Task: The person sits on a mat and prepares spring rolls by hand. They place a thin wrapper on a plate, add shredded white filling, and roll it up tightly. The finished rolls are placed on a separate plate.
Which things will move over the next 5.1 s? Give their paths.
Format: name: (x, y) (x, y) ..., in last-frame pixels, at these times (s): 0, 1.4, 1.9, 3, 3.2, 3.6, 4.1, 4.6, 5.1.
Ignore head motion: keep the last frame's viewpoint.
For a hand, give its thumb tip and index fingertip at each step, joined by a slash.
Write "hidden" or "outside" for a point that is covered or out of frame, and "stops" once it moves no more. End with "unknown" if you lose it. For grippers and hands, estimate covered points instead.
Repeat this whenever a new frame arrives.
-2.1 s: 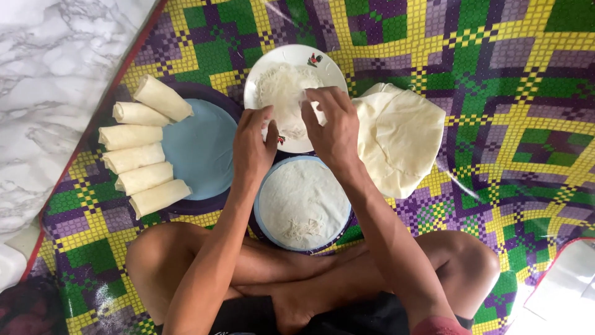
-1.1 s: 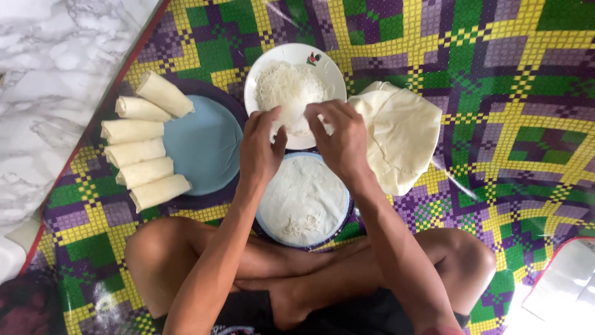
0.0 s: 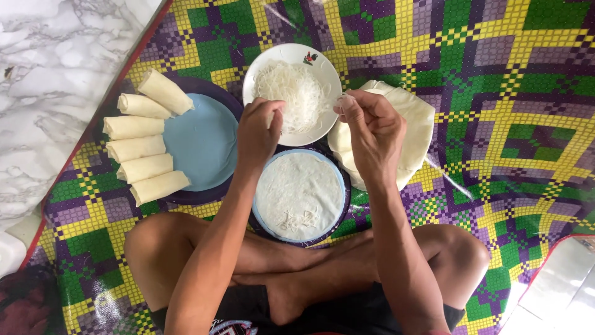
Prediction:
pinch of shredded white filling: (341, 104) (304, 233) hidden hidden hidden hidden hidden hidden hidden
left hand: (278, 109)/(284, 103) (281, 207)/(287, 193) (279, 222)/(286, 209) (277, 232)/(274, 228) (276, 231)/(272, 230) (285, 233)/(279, 234) (297, 240)/(305, 215) (293, 234)/(301, 216) (294, 233)/(292, 218)
right hand: (345, 98)/(346, 93) (305, 229)/(304, 222) (307, 235)/(304, 232) (314, 230)/(310, 219) (314, 228)/(310, 220) (323, 225)/(322, 215) (321, 228)/(308, 216) (311, 229)/(306, 224) (313, 229)/(313, 213)

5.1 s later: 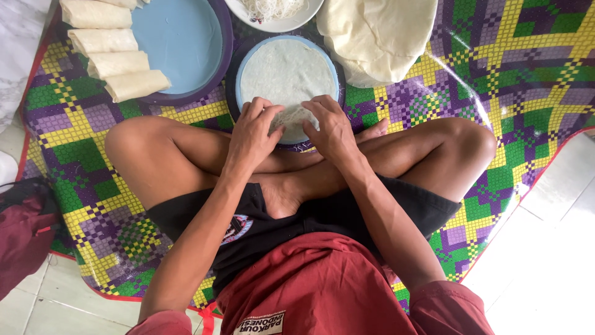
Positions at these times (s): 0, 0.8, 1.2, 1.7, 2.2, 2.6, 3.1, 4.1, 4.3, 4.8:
left hand: (284, 128)/(281, 111) (285, 131)/(279, 111) (286, 126)/(280, 121) (284, 122)/(280, 117) (286, 126)/(281, 120) (282, 126)/(281, 119) (284, 122)/(280, 116) (276, 109)/(282, 97) (279, 109)/(281, 97) (286, 126)/(283, 119)
right hand: (304, 122)/(303, 105) (309, 111)/(302, 107) (307, 122)/(298, 107) (308, 122)/(301, 108) (303, 120)/(299, 115) (306, 125)/(295, 117) (299, 123)/(291, 110) (302, 125)/(295, 121) (308, 123)/(295, 109) (311, 113)/(297, 102)

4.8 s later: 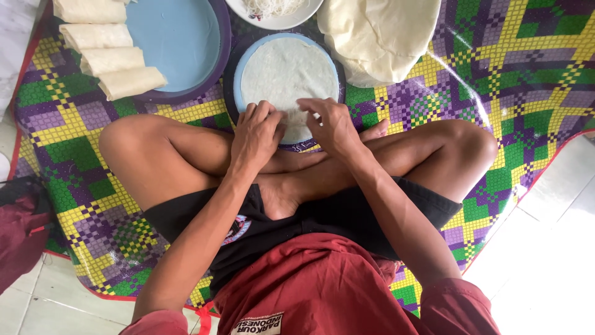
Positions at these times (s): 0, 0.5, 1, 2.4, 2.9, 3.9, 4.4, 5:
left hand: (284, 126)/(281, 119) (290, 127)/(279, 110) (285, 121)/(280, 119) (282, 118)/(278, 119) (277, 116)/(277, 112) (293, 125)/(293, 117) (283, 125)/(278, 117) (291, 126)/(284, 112)
right hand: (310, 114)/(296, 103) (305, 121)/(298, 111) (304, 120)/(297, 111) (301, 121)/(304, 118) (305, 126)/(305, 115) (311, 124)/(308, 115) (303, 119)/(299, 112) (305, 123)/(299, 105)

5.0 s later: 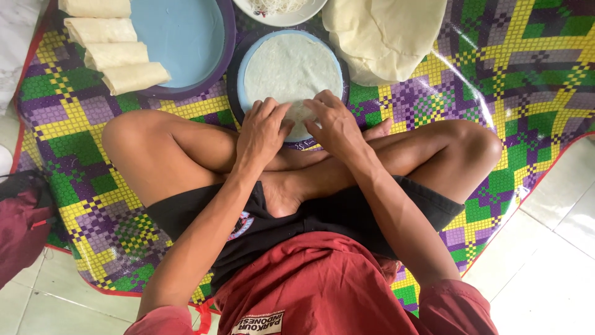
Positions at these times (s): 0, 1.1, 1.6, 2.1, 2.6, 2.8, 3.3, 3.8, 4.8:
left hand: (294, 123)/(287, 109) (296, 119)/(298, 104) (292, 116)/(288, 115) (278, 98)/(273, 113) (246, 5)/outside outside outside outside outside
right hand: (309, 121)/(302, 103) (311, 121)/(301, 113) (321, 113)/(314, 102) (310, 94)/(310, 103) (277, 9)/outside outside outside outside outside/(295, 1)

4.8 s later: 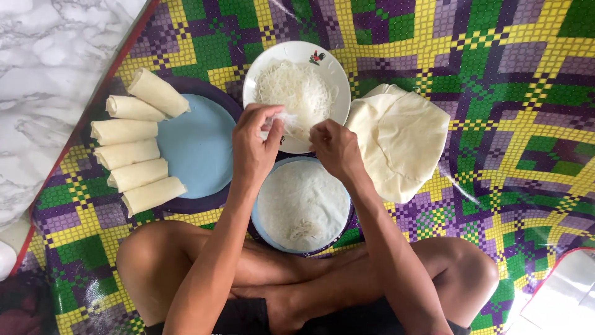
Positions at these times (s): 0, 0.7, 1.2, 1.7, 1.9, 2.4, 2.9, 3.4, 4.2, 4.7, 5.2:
clump of shredded white filling: (285, 121) (293, 113) (283, 107) (279, 103) (285, 111) (303, 136) (302, 222) (305, 240) hidden hidden hidden
left hand: (279, 119)/(283, 108) (288, 112)/(293, 102) (283, 109)/(285, 104) (276, 106)/(280, 100) (284, 113)/(286, 107) (302, 141)/(307, 131) (301, 227)/(305, 215) (292, 243)/(295, 235) (286, 246)/(301, 235) (301, 244)/(301, 231) (300, 246)/(295, 239)
right hand: (312, 133)/(311, 137) (297, 128)/(298, 119) (320, 126)/(316, 109) (309, 128)/(303, 123) (311, 128)/(312, 109) (324, 124)/(305, 119) (318, 223)/(315, 213) (323, 237)/(319, 235) (330, 245)/(314, 242) (316, 240)/(312, 225) (323, 245)/(312, 232)

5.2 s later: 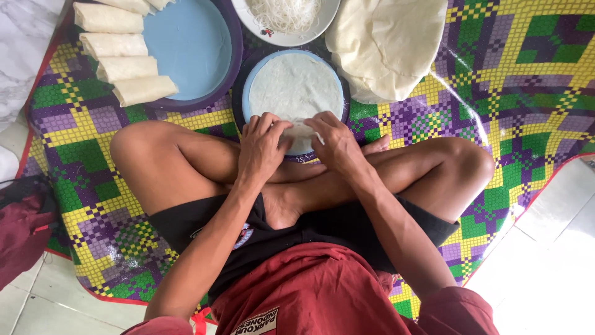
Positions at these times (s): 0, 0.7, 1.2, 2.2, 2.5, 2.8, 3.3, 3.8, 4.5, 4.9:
left hand: (292, 139)/(286, 129) (294, 143)/(286, 126) (294, 139)/(283, 117) (295, 148)/(288, 133) (293, 141)/(283, 120) (292, 141)/(286, 129) (287, 130)/(289, 126) (289, 135)/(287, 128) (294, 139)/(284, 124) (290, 135)/(288, 129)
right hand: (314, 137)/(303, 124) (316, 134)/(307, 120) (308, 139)/(309, 113) (317, 140)/(310, 126) (305, 138)/(305, 114) (315, 135)/(307, 124) (311, 133)/(300, 124) (310, 129)/(304, 121) (308, 136)/(303, 120) (303, 135)/(298, 126)

